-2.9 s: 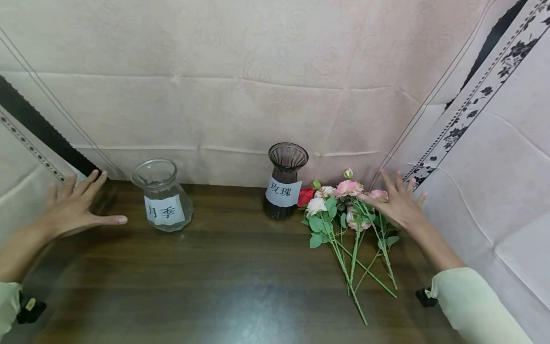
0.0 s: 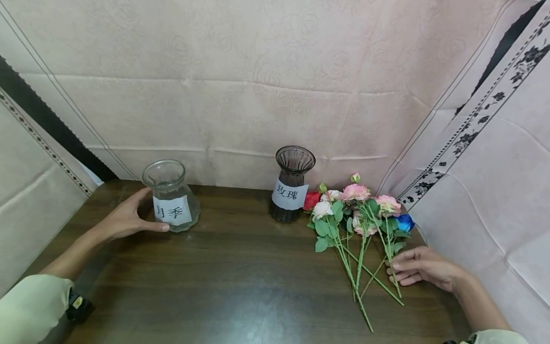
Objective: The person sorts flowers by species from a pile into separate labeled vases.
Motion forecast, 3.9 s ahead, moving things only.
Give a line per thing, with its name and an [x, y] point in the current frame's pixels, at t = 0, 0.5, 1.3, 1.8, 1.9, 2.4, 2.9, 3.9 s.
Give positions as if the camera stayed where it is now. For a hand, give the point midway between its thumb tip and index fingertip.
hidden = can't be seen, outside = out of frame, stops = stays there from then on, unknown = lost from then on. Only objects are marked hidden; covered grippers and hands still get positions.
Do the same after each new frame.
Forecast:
pink rose sprig with pink bud: [377, 217] [374, 216] [374, 216] [370, 214] [369, 214] [375, 205] [379, 195] [370, 183]
left hand: [159, 205] [165, 206] [170, 205] stops
right hand: [391, 267] [381, 260] [374, 256] [364, 251] [361, 250] [353, 240] [345, 226] [327, 204]

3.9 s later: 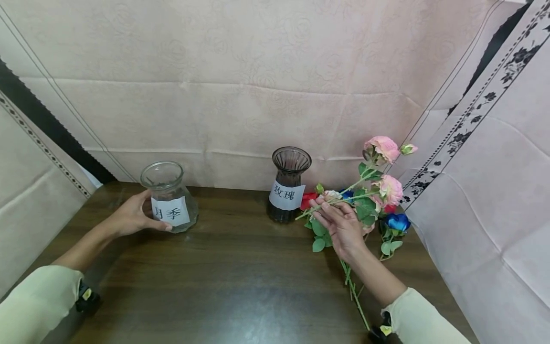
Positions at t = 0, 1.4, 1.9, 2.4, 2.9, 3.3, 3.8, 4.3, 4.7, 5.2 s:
pink rose sprig with pink bud: [365, 183] [332, 163] [317, 161] [300, 161] [272, 154] [255, 148] [232, 145] [213, 147] [219, 151] [168, 144]
right hand: [323, 204] [277, 177] [262, 171] [245, 167] [219, 161] [200, 157] [184, 164] [175, 169] [175, 165] [171, 181]

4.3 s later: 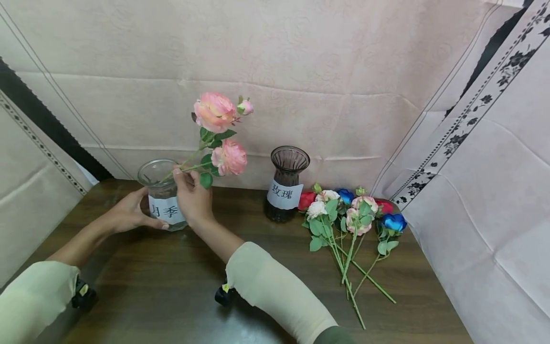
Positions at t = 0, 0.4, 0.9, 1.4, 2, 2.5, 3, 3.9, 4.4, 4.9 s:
pink rose sprig with pink bud: [211, 145] [218, 149] [167, 142] [146, 174] stops
right hand: [173, 167] [173, 163] [169, 178] [172, 164] [196, 176] [217, 188] [231, 197] [253, 210] [273, 211] [296, 212]

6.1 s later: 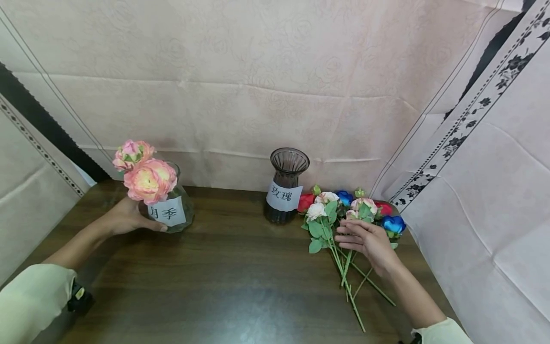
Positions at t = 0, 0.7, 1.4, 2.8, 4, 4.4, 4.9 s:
pink rose sprig with green bud: [358, 218] [358, 218] [357, 227] [357, 213] [352, 195] [348, 191] [337, 190]
right hand: [342, 222] [358, 239] [347, 243] [345, 227] [329, 204] [320, 198] [306, 191]

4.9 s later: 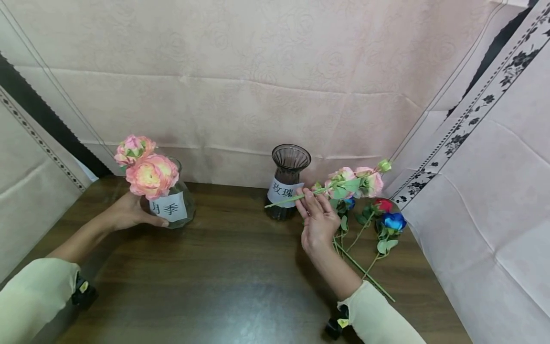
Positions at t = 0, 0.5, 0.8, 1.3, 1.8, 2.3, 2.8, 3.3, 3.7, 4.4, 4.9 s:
pink rose sprig with green bud: [339, 187] [325, 184] [313, 181] [297, 171] [281, 167] [272, 158] [263, 149] [243, 144] [225, 145] [196, 149] [190, 153]
right hand: [307, 188] [289, 185] [278, 180] [261, 173] [246, 170] [235, 165] [227, 153] [208, 152] [191, 156] [177, 172] [186, 187]

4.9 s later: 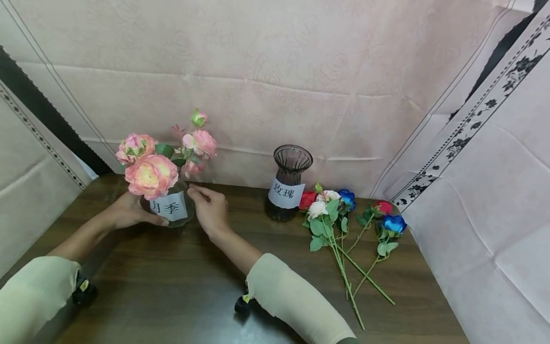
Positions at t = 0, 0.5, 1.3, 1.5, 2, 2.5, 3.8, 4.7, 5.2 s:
right hand: [187, 187] [209, 202] [235, 215] [241, 216] [260, 216] [277, 216] [325, 223] [342, 252] [336, 265]

